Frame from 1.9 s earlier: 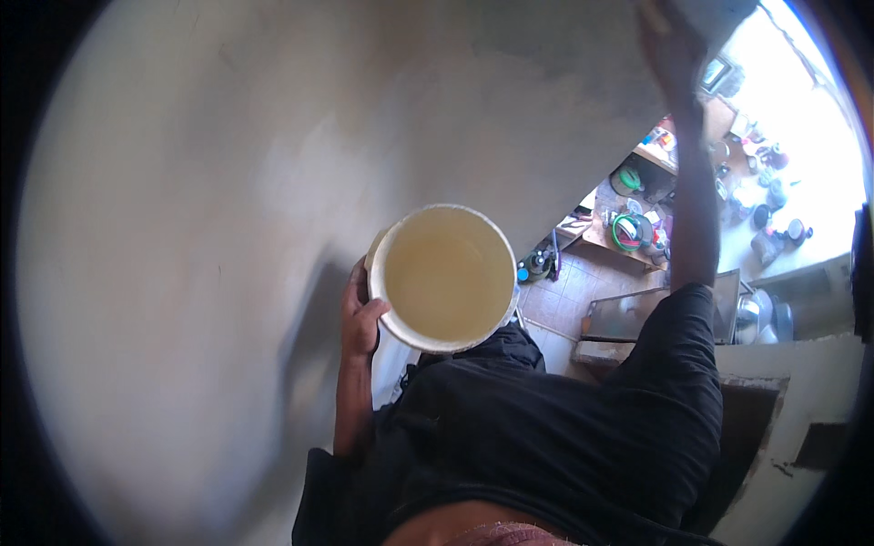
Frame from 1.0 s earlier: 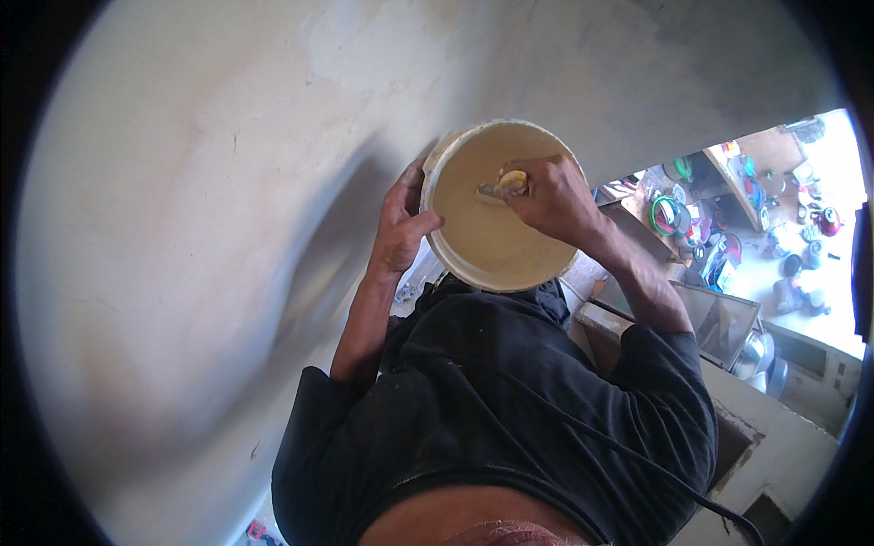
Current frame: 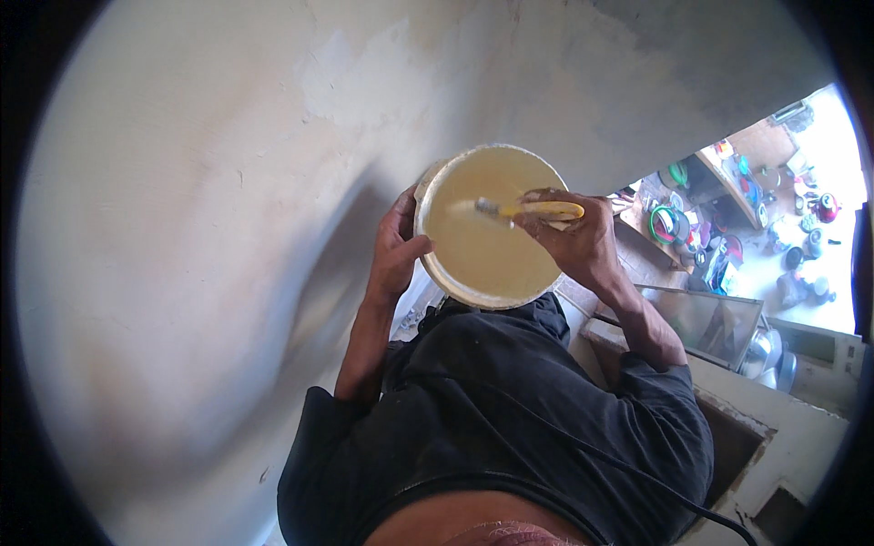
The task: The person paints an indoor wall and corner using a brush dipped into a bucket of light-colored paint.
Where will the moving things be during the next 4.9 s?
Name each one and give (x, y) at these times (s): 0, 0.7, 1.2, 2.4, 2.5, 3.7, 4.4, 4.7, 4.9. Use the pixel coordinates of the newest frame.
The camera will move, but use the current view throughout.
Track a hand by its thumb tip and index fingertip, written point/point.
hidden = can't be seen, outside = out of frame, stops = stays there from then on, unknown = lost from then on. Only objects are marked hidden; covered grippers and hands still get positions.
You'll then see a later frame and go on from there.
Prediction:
white paint bucket: (493, 227) (496, 226) (492, 226) (498, 227) (499, 226) (503, 232) stops
yellow-handled paintbrush: (515, 210) (516, 253) (518, 202) (509, 249) (511, 234) hidden hidden hidden hidden
left hand: (433, 247)/(430, 181) (435, 243)/(432, 181) (434, 242)/(428, 183) (439, 240)/(428, 183) (438, 243)/(430, 182) (445, 249)/(444, 192) (444, 249)/(443, 194) (450, 249)/(450, 193) (444, 250)/(443, 195)
right hand: (524, 221)/(528, 204) (529, 255)/(529, 236) (523, 222)/(526, 202) (518, 250)/(520, 234) (523, 237)/(523, 221) unknown

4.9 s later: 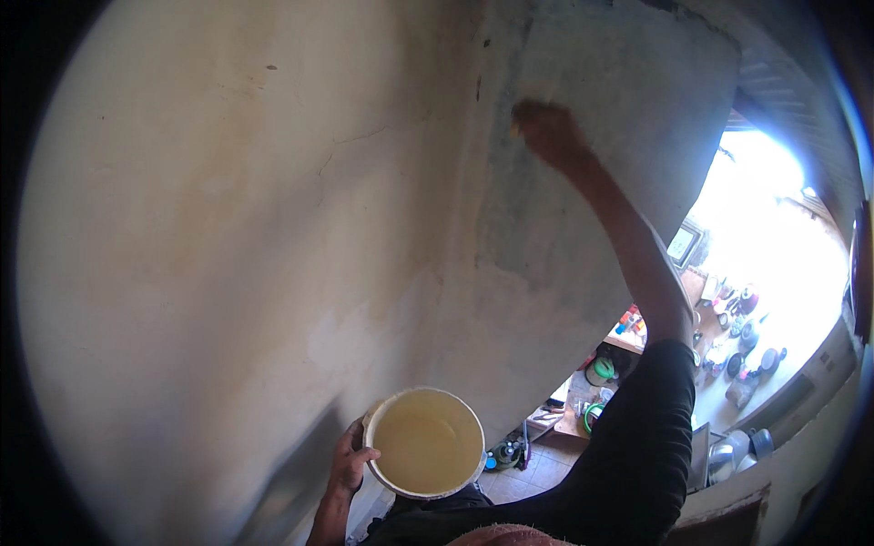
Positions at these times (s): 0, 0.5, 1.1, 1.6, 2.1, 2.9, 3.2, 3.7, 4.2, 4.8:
yellow-handled paintbrush: (519, 120) (520, 32) (505, 55) (466, 189) (493, 145) (491, 204) (482, 239) (487, 251) (528, 150) (511, 219)
right hand: (525, 123)/(516, 113) (522, 44)/(521, 35) (509, 73)/(506, 62) (473, 201)/(471, 196) (490, 165)/(489, 159) (488, 221)/(484, 214) (482, 251)/(479, 249) (484, 265)/(480, 263) (531, 157)/(525, 151) (517, 227)/(513, 220)

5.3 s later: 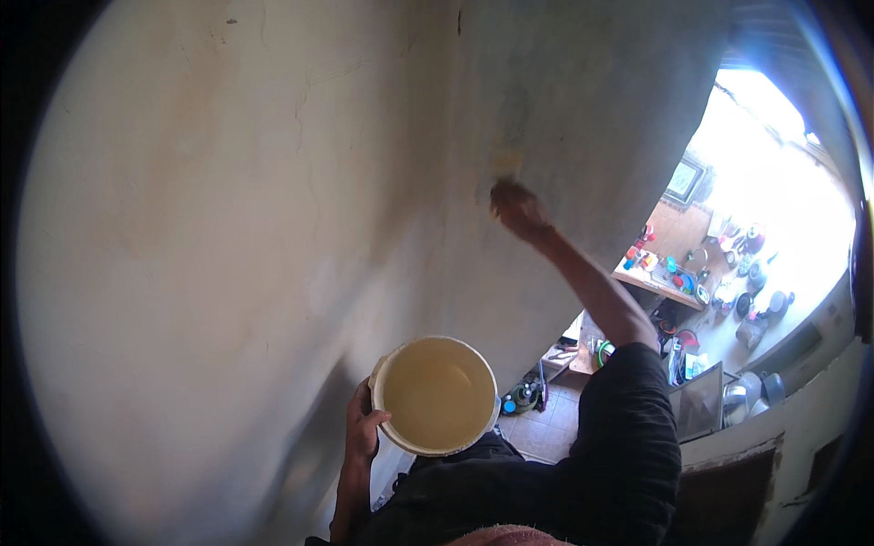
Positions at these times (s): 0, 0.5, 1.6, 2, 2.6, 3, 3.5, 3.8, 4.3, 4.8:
yellow-handled paintbrush: (503, 182) (501, 266) (430, 375) (433, 361) (436, 395) (444, 358) (443, 402) (435, 356) (447, 396) (447, 346)
right hand: (501, 198)/(496, 195) (508, 271)/(508, 255) (433, 380)/(428, 368) (443, 373)/(435, 358) (445, 393)/(442, 380) (454, 370)/(451, 355) (444, 401)/(441, 378) (444, 367)/(444, 352) (454, 396)/(449, 384) (453, 354)/(453, 340)

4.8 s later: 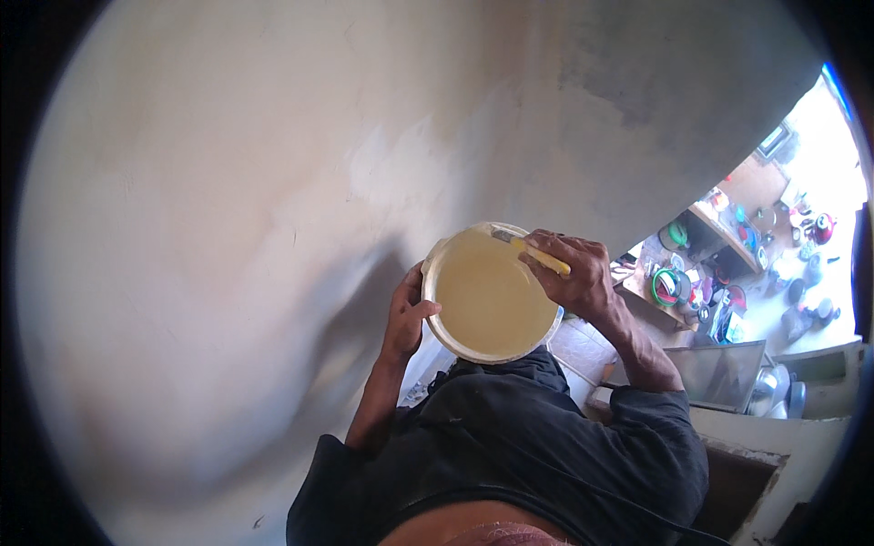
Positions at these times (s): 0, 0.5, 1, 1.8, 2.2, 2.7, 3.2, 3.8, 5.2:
white paint bucket: (492, 292) (488, 294) (490, 298) (475, 238) (483, 295) stops
yellow-handled paintbrush: (524, 248) (505, 317) (543, 243) (476, 243) (503, 252) (488, 315) hidden outside outside
left hand: (437, 309)/(438, 260) (431, 311)/(429, 262) (438, 314)/(434, 275) (432, 270)/(431, 237) (429, 312)/(428, 268) stops
right hand: (529, 258)/(533, 242) (517, 313)/(515, 297) (547, 257)/(550, 241) (481, 256)/(486, 249) (505, 265)/(507, 249) (498, 307)/(497, 282) unknown

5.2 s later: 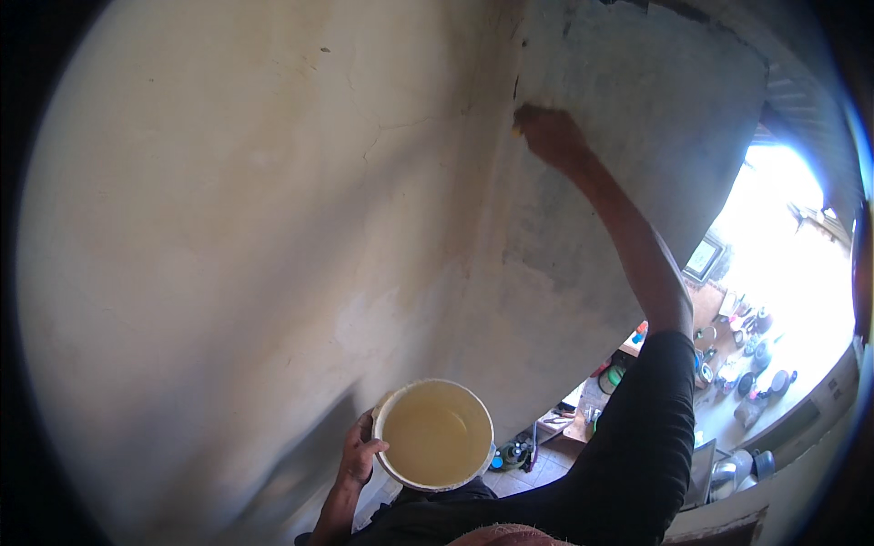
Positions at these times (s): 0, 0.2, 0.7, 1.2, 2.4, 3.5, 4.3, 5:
yellow-handled paintbrush: (520, 119) (520, 118) (530, 115) (538, 61) (435, 416) (454, 438) (463, 404) (446, 399)
right hand: (531, 124)/(523, 118) (523, 125)/(523, 116) (532, 126)/(518, 117) (542, 69)/(535, 59) (442, 421)/(436, 411) (461, 439)/(462, 426) (475, 412)/(472, 399) (457, 413)/(459, 397)

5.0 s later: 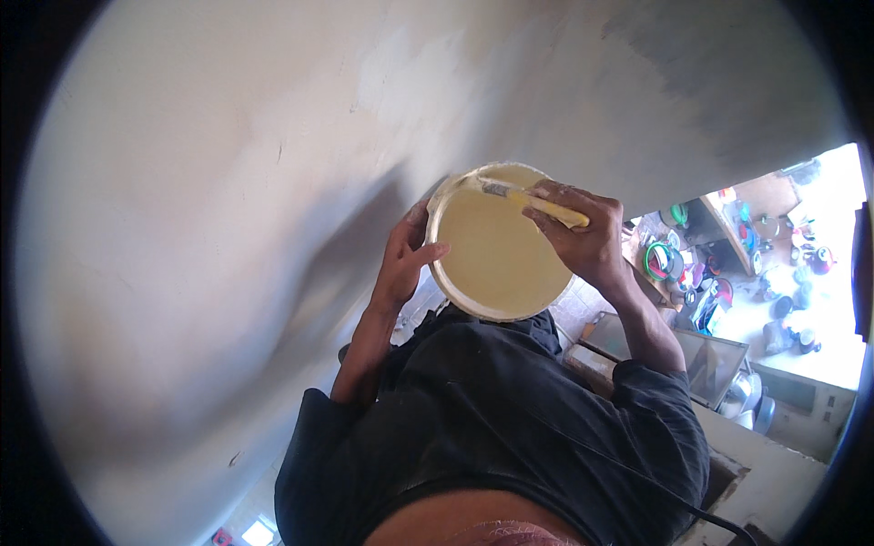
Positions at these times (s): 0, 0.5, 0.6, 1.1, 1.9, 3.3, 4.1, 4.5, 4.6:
yellow-handled paintbrush: (520, 199) (521, 271) (523, 250) (552, 205) (605, 108) outside outside outside outside
right hand: (533, 221)/(537, 198) (533, 264)/(532, 247) (526, 253)/(528, 234) (556, 225)/(560, 210) (616, 121)/(625, 104) outside outside outside outside

